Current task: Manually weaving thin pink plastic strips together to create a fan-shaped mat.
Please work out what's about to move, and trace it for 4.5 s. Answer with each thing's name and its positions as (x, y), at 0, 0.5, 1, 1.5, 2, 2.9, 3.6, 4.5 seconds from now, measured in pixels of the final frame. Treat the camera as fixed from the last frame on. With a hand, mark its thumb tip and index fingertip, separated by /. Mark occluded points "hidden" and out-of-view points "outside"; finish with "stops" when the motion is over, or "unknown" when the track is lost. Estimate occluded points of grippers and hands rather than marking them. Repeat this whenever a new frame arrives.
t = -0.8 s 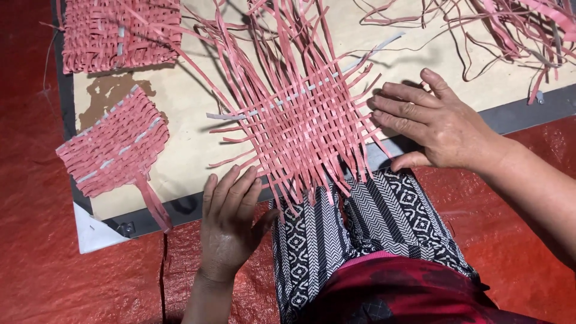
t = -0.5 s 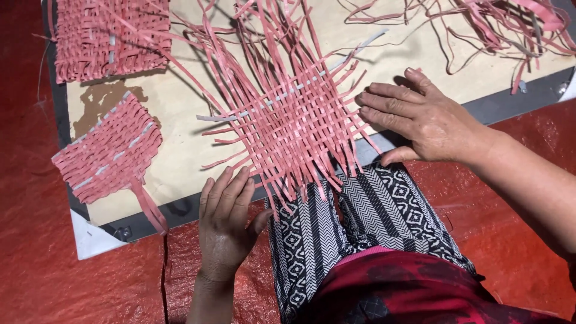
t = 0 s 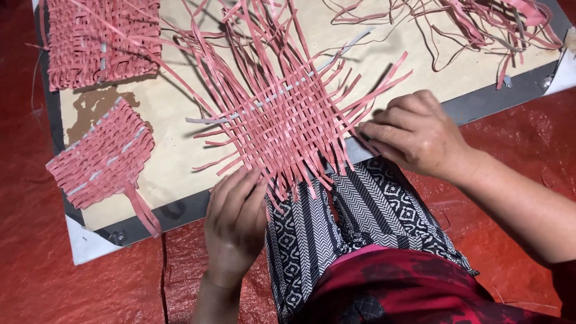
partly woven pink mat with loose strip ends: (283, 128) (279, 128) (278, 117) (279, 111) (282, 111) (283, 112) (287, 116) (287, 118)
left hand: (264, 198)/(264, 183) (268, 183)/(272, 176) (297, 134)/(293, 100) (317, 149)/(290, 94) (317, 154)/(294, 96) (316, 134)/(269, 77) (312, 148)/(281, 86) (314, 147)/(280, 79)
right hand: (363, 143)/(362, 127) (352, 146)/(347, 139) (338, 118)/(321, 84) (342, 134)/(303, 86) (315, 63)/(300, 44) (319, 68)/(296, 51) (325, 82)/(311, 66) (307, 85)/(286, 69)

